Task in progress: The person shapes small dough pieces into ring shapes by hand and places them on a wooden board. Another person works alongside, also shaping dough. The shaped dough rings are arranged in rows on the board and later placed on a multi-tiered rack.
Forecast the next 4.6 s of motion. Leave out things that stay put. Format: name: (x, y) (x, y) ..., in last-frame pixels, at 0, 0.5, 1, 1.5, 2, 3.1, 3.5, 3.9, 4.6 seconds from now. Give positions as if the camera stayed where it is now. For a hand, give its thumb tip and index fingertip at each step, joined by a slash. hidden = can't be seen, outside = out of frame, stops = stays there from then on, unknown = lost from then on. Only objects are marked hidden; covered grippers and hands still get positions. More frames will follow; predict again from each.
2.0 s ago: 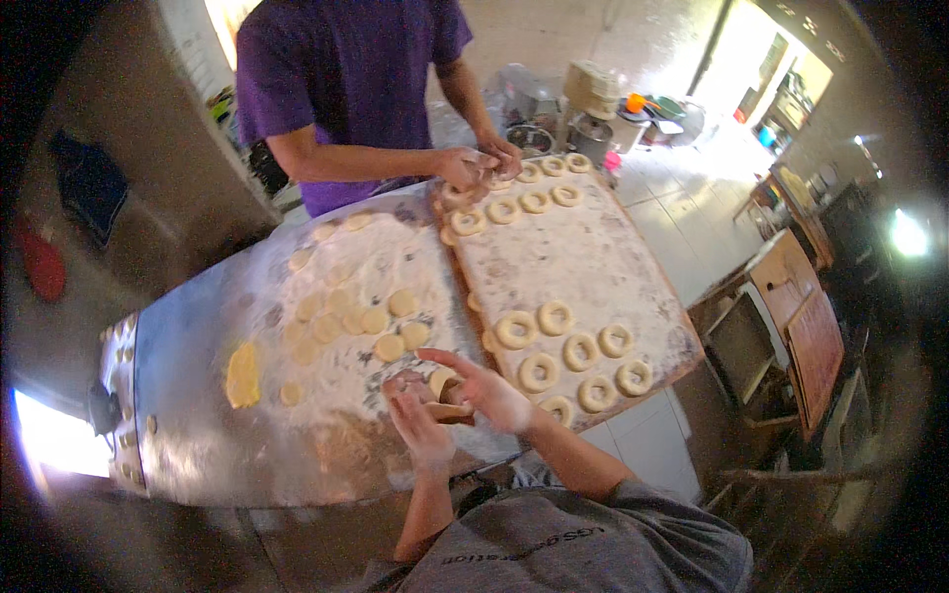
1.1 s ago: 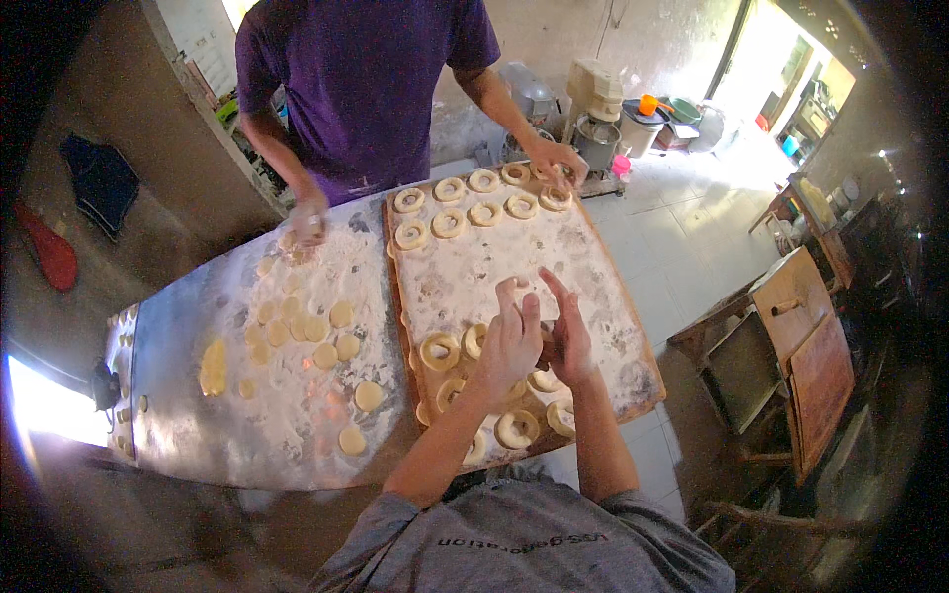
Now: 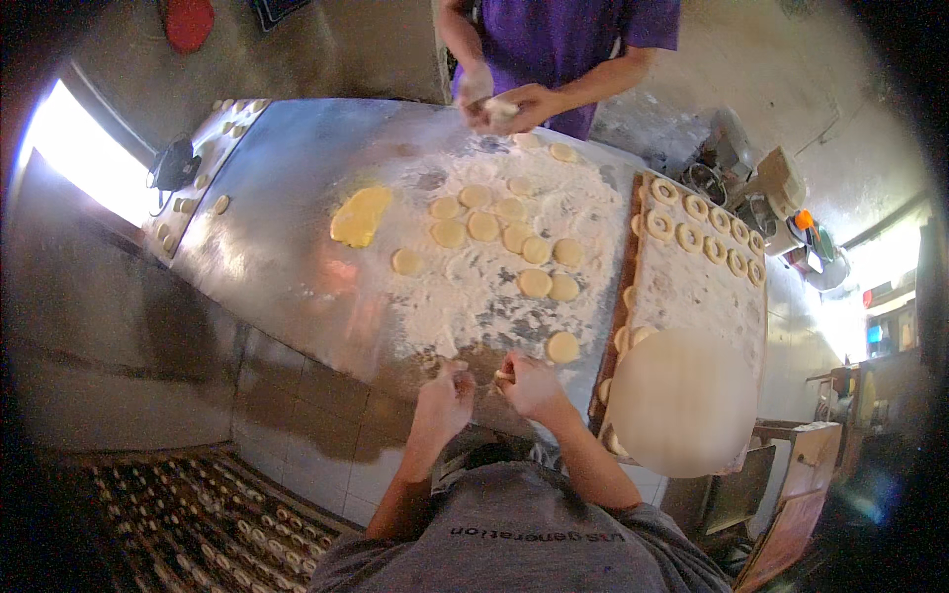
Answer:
pale dough piece shaped into a ring: (503, 377) (429, 342) (480, 358) (683, 424) (746, 469) (719, 453) stops
pale dough piece shaped into a ring: (406, 262) (406, 262) (406, 262) (406, 262) (406, 262) (406, 262) (409, 261) (395, 279) (473, 303)
left hand: (471, 380)/(465, 370) (440, 344)/(438, 320) (461, 330)/(460, 317) (643, 385)/(638, 379) (752, 437)/(742, 425) (585, 371)/(588, 340) (409, 305)/(406, 299) (397, 292)/(394, 284) (454, 279)/(445, 264)
right hand: (505, 380)/(512, 367) (461, 331)/(473, 299) (496, 342)/(494, 320) (665, 409)/(677, 367) (759, 453)/(759, 425) (608, 357)/(609, 342) (416, 258)/(426, 246) (407, 273)/(414, 246) (476, 270)/(462, 257)

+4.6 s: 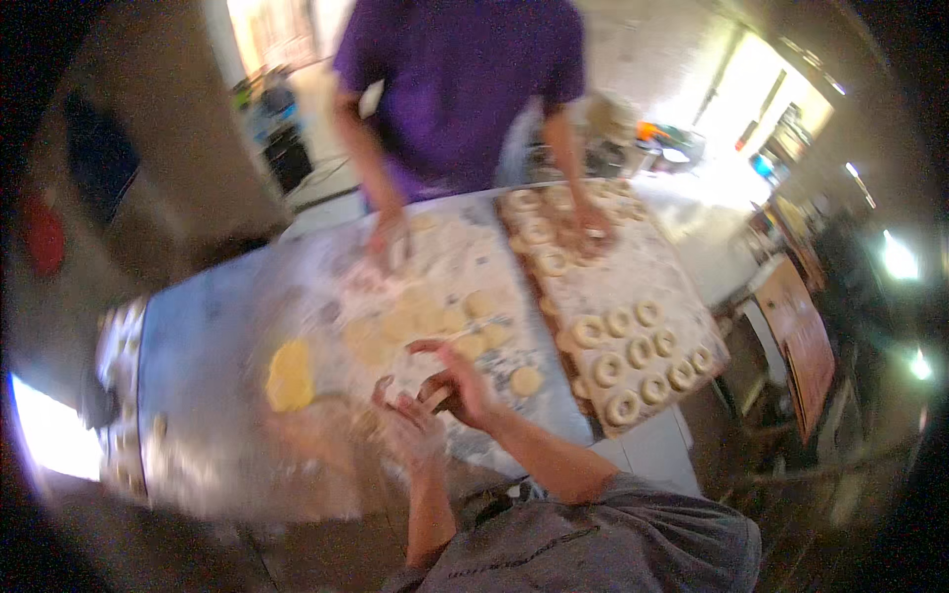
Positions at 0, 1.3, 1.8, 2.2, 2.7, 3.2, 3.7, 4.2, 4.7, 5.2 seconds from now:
pale dough piece shaped into a ring: (436, 397) (719, 349) stops
pale dough piece shaped into a ring: (470, 345) (470, 345) (470, 345) (467, 344) (427, 382) (415, 399) (547, 369) (690, 322) (685, 332) hidden
left hand: (408, 388)/(390, 380) (712, 335)/(697, 309) (684, 330)/(679, 303) (478, 389)/(455, 381) (434, 395)/(419, 383) (398, 394)/(385, 376) (497, 358)/(503, 356) (669, 303)/(658, 301) (678, 322)/(664, 286) (642, 333)/(628, 306)
right hand: (422, 371)/(401, 366) (712, 343)/(726, 335) (694, 325)/(701, 304) (483, 340)/(479, 329) (435, 367)/(429, 340) (428, 384)/(416, 362) (533, 347)/(506, 327) (699, 298)/(674, 284) (678, 325)/(695, 297) (651, 324)/(647, 304)

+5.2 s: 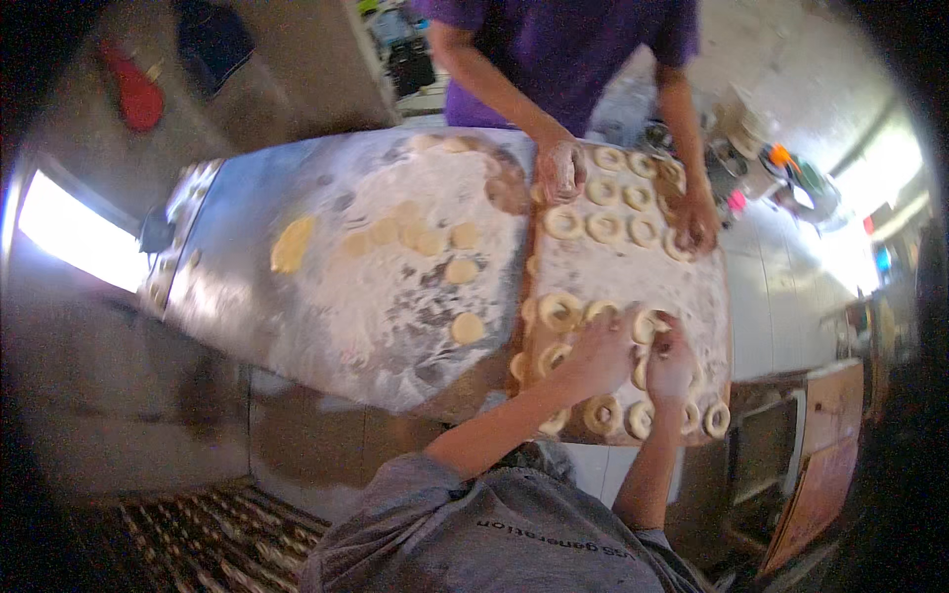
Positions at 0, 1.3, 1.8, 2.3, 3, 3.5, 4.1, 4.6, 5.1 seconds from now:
pale dough piece shaped into a ring: (467, 328) (366, 311) (449, 318) (593, 355) (683, 381) (708, 375) stops
left hand: (622, 345)/(620, 305) (366, 314)/(363, 291) (426, 321)/(421, 293) (580, 340)/(582, 329) (698, 349)/(695, 345) (736, 372)/(731, 356) (734, 339)/(725, 300) (682, 328)/(686, 311) (371, 322)/(365, 308)
right hand: (643, 341)/(648, 315) (377, 315)/(376, 283) (459, 323)/(459, 296) (618, 339)/(610, 312) (704, 355)/(702, 321) (760, 370)/(744, 344) (729, 361)/(761, 360) (722, 343)/(723, 331) (385, 259)/(392, 253)

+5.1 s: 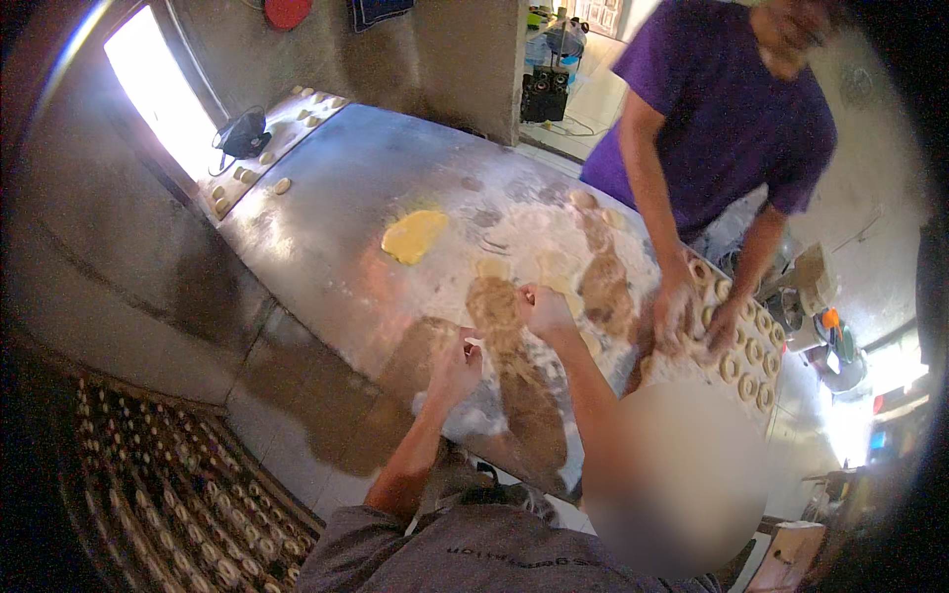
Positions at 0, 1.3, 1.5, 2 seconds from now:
pale dough piece shaped into a ring: (494, 270) (520, 344) (616, 390) (733, 469)
left hand: (476, 350)/(475, 334) (513, 314)/(520, 307) (614, 352)/(620, 345) (750, 439)/(744, 428)
right hand: (517, 297)/(522, 293) (520, 334)/(533, 299) (653, 371)/(643, 337) (770, 456)/(761, 429)

